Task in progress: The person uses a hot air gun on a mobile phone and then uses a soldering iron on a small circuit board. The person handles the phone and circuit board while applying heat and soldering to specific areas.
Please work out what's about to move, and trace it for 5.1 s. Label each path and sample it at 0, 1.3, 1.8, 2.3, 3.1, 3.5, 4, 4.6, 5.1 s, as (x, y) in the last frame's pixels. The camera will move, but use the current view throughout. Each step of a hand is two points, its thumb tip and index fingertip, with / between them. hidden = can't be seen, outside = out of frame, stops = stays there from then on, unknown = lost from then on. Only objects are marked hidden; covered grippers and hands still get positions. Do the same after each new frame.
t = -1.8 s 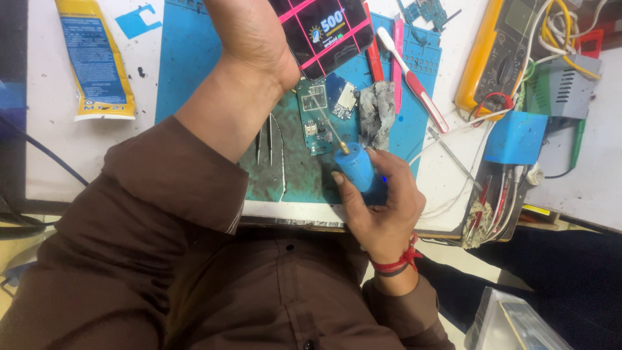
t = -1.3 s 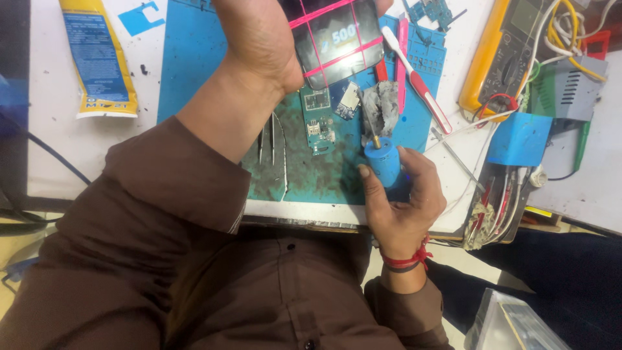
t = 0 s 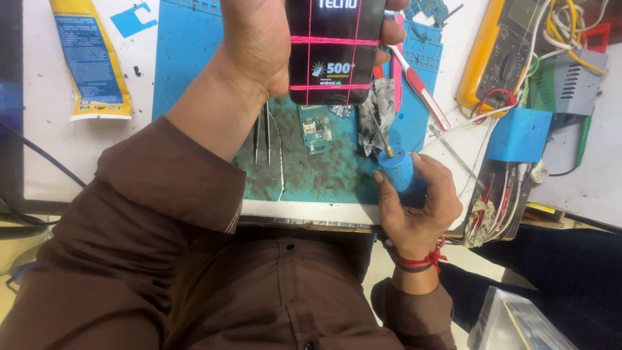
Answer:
black phone wrapped in pink rubber bands: (336, 25) (331, 27) (331, 28) (332, 28) (331, 29) (332, 33) (327, 33) (322, 34) (322, 33)
blue handheld tool with thin metal tip: (398, 170) (398, 175) (396, 174) (395, 173) (400, 179) (400, 179) (398, 180) (380, 176) (373, 175)
left hand: outside outside outside/(376, 2) outside outside outside outside outside outside
right hand: (379, 172)/(415, 156) (379, 175)/(413, 160) (377, 174)/(411, 159) (378, 174)/(411, 160) (381, 180)/(417, 167) (379, 179)/(416, 166) (378, 180)/(416, 166) (362, 180)/(396, 164) (354, 178)/(389, 162)

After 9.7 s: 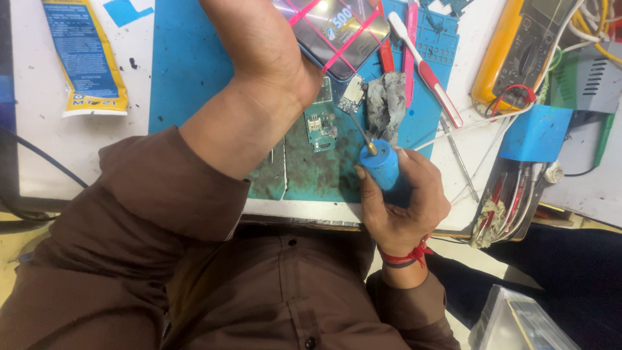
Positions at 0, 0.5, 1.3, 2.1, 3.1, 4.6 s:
black phone wrapped in pink rubber bands: hidden (324, 17) (331, 24) (359, 33) (359, 40) (354, 27)
blue handheld tool with thin metal tip: (381, 165) (386, 163) (417, 164) (461, 134) (433, 129) (467, 90)
right hand: (360, 167)/(401, 155) (365, 164)/(406, 149) (393, 160)/(432, 154) (337, 110)/(338, 102) (418, 121)/(448, 99) (332, 113)/(336, 90)

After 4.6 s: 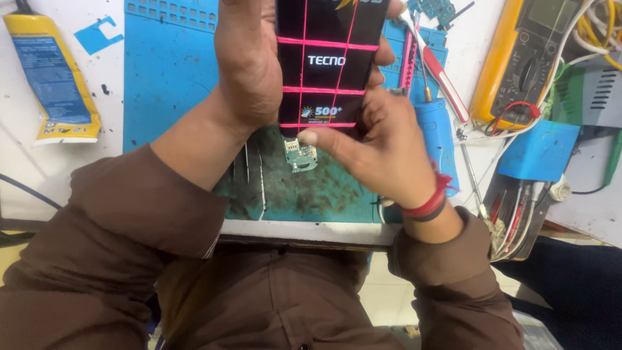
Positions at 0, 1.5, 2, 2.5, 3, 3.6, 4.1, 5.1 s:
black phone wrapped in pink rubber bands: (328, 55) (327, 56) (326, 62) (322, 55) (319, 53) (319, 56) (323, 56) (336, 65)
left hand: outside/(356, 0) outside/(354, 18) outside/(349, 23) outside/(354, 32) (213, 4)/(350, 21) (200, 6)/(350, 25) outside/(350, 22) (253, 2)/outside
right hand: (312, 139)/(316, 114) (345, 149)/(332, 131) (359, 150)/(330, 129) (352, 139)/(334, 120) (327, 142)/(348, 138) (371, 124)/(352, 93) (404, 74)/(384, 105) (397, 79)/(337, 106)

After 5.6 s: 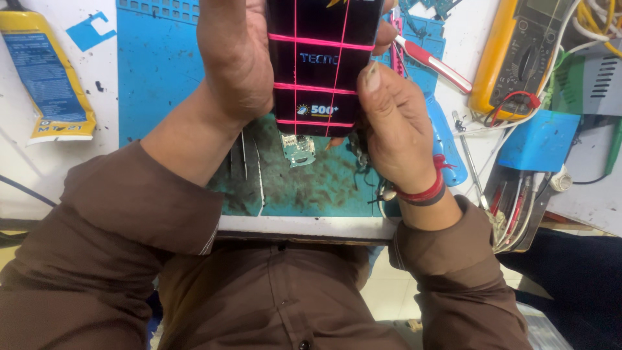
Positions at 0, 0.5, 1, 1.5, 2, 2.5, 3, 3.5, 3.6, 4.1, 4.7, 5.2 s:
black phone wrapped in pink rubber bands: (320, 54) (328, 64) (331, 69) (336, 69) (324, 76) (327, 74) (341, 86) (339, 80) (341, 83) (344, 84) (340, 85) (337, 83)
left hand: outside/(320, 2) outside (315, 2)/outside (323, 27)/(349, 1) outside/(364, 10) outside/(362, 13) (315, 7)/(360, 23) outside/(351, 12) (310, 1)/(352, 12) (318, 3)/(358, 13) (340, 6)/(379, 19) (329, 6)/(359, 23)
right hand: (377, 72)/(335, 99) (399, 49)/(324, 50) (406, 44)/(320, 51) (412, 35)/(324, 49) (455, 39)/(322, 73) (430, 52)/(422, 59) (420, 55)/(390, 84) (410, 50)/(388, 75) (414, 50)/(389, 82) (405, 51)/(391, 79) (453, 30)/(422, 51) (432, 38)/(420, 48)

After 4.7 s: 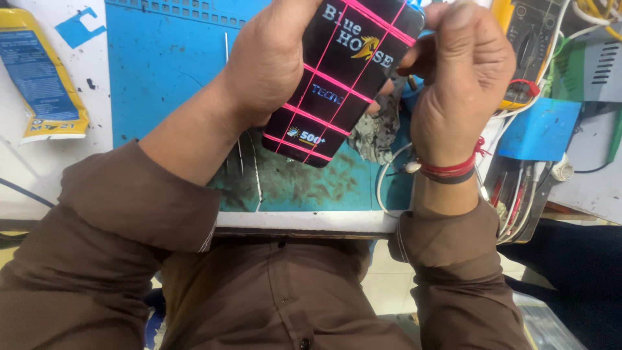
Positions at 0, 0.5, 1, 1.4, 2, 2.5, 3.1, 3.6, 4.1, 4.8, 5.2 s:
black phone wrapped in pink rubber bands: (339, 77) (336, 74) (332, 67) (333, 71) (333, 71) (333, 71) (337, 92) (343, 97) (343, 95) (327, 66) (299, 45)
left hand: outside/(380, 6) outside/(359, 12) outside outside outside outside outside/(388, 64) outside/(392, 85) outside/(393, 74) outside/(363, 6) outside/(319, 13)
right hand: (456, 18)/(423, 40) (435, 26)/(422, 37) (367, 58)/(415, 18) (433, 13)/(432, 25) (448, 28)/(428, 41) (440, 31)/(428, 37) (419, 38)/(416, 32) (439, 26)/(405, 53) (458, 22)/(425, 37) (477, 26)/(438, 61) (402, 40)/(374, 73)

